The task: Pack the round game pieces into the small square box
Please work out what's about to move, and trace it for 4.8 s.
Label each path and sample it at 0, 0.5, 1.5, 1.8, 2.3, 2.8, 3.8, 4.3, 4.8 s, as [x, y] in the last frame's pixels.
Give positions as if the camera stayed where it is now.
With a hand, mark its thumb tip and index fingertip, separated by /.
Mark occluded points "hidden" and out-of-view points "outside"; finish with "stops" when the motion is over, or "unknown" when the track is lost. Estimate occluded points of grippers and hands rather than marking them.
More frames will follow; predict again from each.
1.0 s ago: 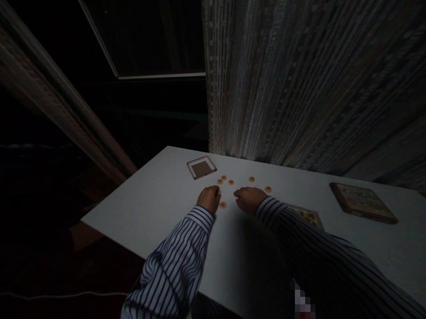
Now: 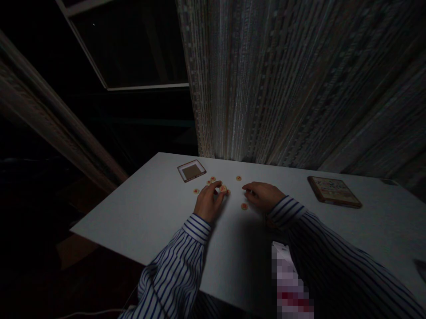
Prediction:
round wooden game piece with red character: [224, 189] [248, 195] [274, 205] hidden hidden hidden hidden hidden hidden
left hand: [224, 192]/[222, 184] [248, 200]/[246, 191] [274, 207]/[272, 199] [274, 216]/[274, 206] [283, 222]/[283, 211] [275, 219]/[277, 209] [278, 213]/[281, 210] [267, 207]/[268, 206] [266, 208]/[267, 207]
right hand: [246, 194]/[242, 189] [273, 199]/[267, 195] [296, 209]/[290, 208] [291, 213]/[286, 211] [287, 216]/[281, 212] [291, 213]/[287, 208] [288, 218]/[282, 210] [295, 219]/[289, 213] [289, 219]/[287, 215]

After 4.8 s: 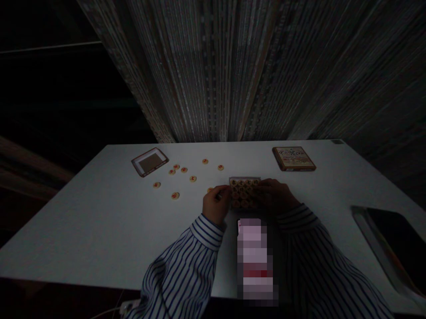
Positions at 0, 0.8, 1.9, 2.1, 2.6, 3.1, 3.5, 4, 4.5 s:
right hand: [254, 195]/[252, 191] [254, 195]/[251, 191] [256, 197]/[252, 192] [255, 197]/[251, 192] [256, 197]/[253, 192] [255, 196]/[252, 192] [260, 191]/[257, 187] stops

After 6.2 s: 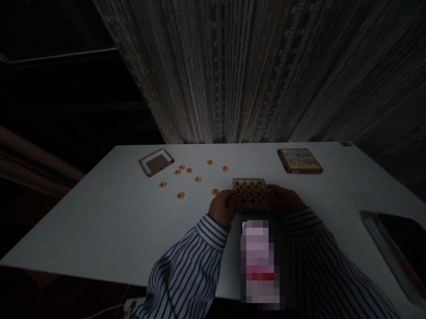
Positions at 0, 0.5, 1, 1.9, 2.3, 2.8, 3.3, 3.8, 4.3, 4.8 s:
left hand: [232, 199]/[236, 193] [232, 199]/[236, 193] [233, 199]/[236, 193] [224, 201]/[228, 197] [194, 201]/[199, 198] [158, 187]/[158, 182] [164, 189]/[159, 181] [163, 188]/[160, 181] [160, 185]/[157, 179] [159, 185]/[154, 178]
right hand: [268, 193]/[264, 188] [270, 192]/[264, 187] [270, 193]/[264, 187] [272, 182]/[266, 179] [246, 177]/[244, 179] [208, 177]/[207, 180] [184, 184]/[184, 186] [175, 186]/[176, 187] [177, 185]/[176, 186] [187, 178]/[185, 177]

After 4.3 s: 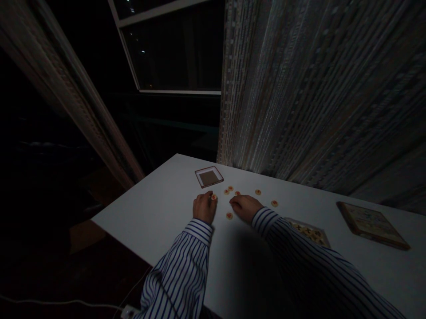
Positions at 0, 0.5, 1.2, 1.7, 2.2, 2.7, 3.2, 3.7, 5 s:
round wooden game piece with red character: [214, 198] [219, 197] [252, 207] [276, 217] [294, 226] [312, 234] hidden hidden hidden
left hand: [214, 199]/[212, 193] [220, 200]/[218, 193] [253, 213]/[251, 203] [278, 221]/[275, 212] [296, 231]/[294, 220] [312, 238]/[313, 228] [315, 246]/[315, 238] [314, 252]/[316, 244] [316, 248]/[320, 247]
right hand: [233, 205]/[229, 205] [249, 202]/[243, 200] [285, 213]/[276, 209] [313, 226]/[302, 221] [332, 238]/[321, 233] [338, 245]/[330, 240] [333, 250]/[327, 249] [328, 252]/[325, 252] [333, 254]/[323, 250]

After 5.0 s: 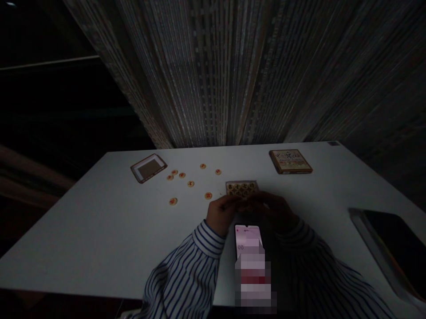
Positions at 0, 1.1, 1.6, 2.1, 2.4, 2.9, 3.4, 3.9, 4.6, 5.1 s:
left hand: [240, 202]/[243, 200] [239, 199]/[237, 195] [240, 199]/[238, 195] [241, 200]/[240, 197] [240, 201]/[238, 197] [240, 201]/[239, 197] [241, 201]/[239, 197] [240, 201]/[239, 198] [237, 199]/[237, 198] [225, 194]/[225, 193]
right hand: [249, 203]/[245, 202] [244, 203]/[242, 196] [246, 202]/[243, 196] [246, 203]/[240, 198] [246, 203]/[241, 197] [247, 204]/[241, 199] [247, 205]/[242, 199] [246, 206]/[240, 200] [247, 204]/[242, 200] [260, 199]/[257, 191]

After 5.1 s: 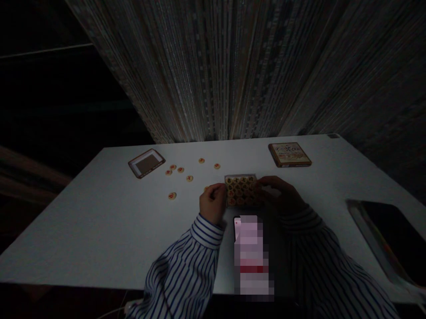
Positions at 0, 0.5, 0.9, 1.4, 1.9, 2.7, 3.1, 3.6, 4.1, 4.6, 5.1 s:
right hand: [259, 191]/[256, 184] [257, 193]/[254, 187] [258, 194]/[254, 188] [258, 192]/[254, 188] [257, 192]/[252, 189] [258, 194]/[253, 191] [260, 194]/[257, 190] [262, 199]/[261, 195] [265, 194]/[261, 190] [263, 196]/[256, 189] [263, 195]/[256, 188]

